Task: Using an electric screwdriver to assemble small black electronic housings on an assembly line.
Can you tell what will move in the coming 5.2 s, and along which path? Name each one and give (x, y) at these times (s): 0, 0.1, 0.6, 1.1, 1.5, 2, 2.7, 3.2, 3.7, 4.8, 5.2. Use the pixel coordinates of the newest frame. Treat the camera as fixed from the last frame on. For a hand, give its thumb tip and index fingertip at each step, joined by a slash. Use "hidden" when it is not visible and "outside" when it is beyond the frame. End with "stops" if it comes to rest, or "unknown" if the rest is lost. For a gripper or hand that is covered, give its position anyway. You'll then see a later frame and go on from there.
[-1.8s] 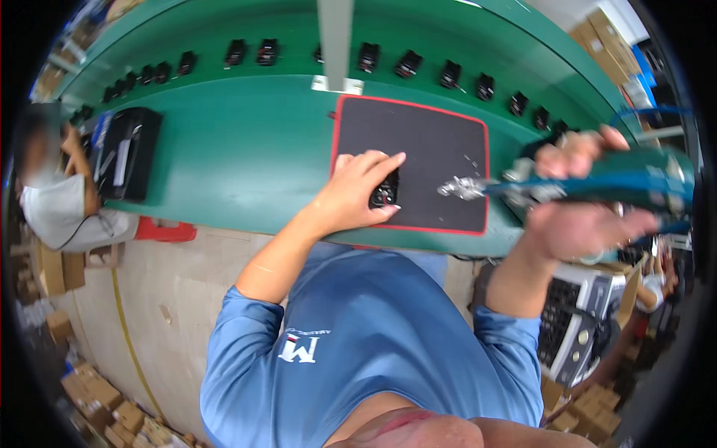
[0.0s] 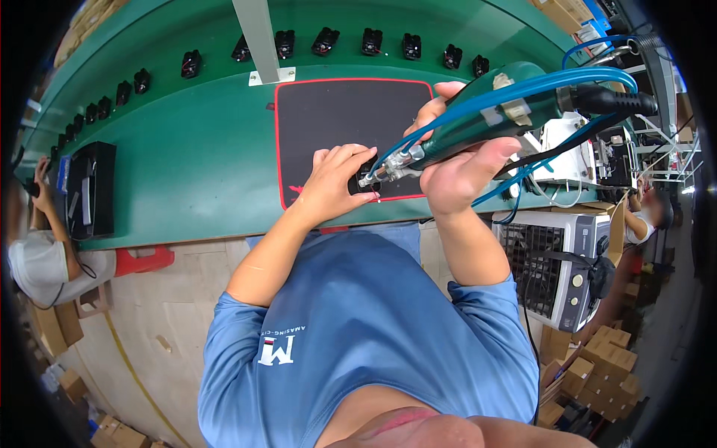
green electric screwdriver: (487, 115) (485, 116) (480, 120) (480, 125) (474, 120) (463, 116) (478, 119) (480, 123) (472, 122) (453, 111) (569, 129)
small black electronic housing: (363, 177) (361, 178) (360, 177) (361, 175) (361, 174) (362, 175) (364, 176) (364, 176) (361, 174) (367, 184) (258, 148)
left hand: (371, 198)/(375, 149) (371, 198)/(374, 150) (372, 198)/(375, 149) (372, 199)/(374, 149) (370, 198)/(372, 150) (372, 197)/(372, 149) (373, 197)/(376, 151) (373, 197)/(375, 150) (372, 197)/(373, 149) (371, 203)/(374, 159) (270, 151)/(279, 114)
right hand: (529, 154)/(435, 85) (527, 154)/(433, 86) (521, 159)/(429, 94) (519, 169)/(427, 102) (514, 169)/(419, 100) (507, 163)/(408, 103) (519, 156)/(437, 83) (522, 162)/(432, 90) (514, 162)/(425, 97) (487, 154)/(403, 96) (634, 184)/(565, 70)

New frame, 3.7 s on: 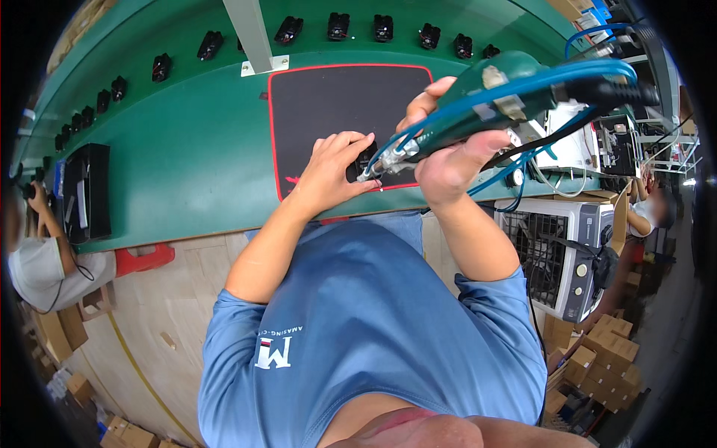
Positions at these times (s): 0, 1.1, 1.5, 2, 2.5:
green electric screwdriver: (476, 108) (456, 96) (579, 117) (531, 121) (528, 117)
small black electronic housing: (361, 164) (367, 173) (252, 140) (129, 90) (122, 86)
left hand: (372, 186)/(372, 137) (372, 193)/(374, 147) (266, 143)/(273, 105) (132, 106)/(138, 85) (160, 82)/(148, 51)
right hand: (522, 151)/(425, 81) (493, 142)/(402, 81) (645, 178)/(574, 55) (560, 146)/(502, 90) (560, 146)/(498, 85)

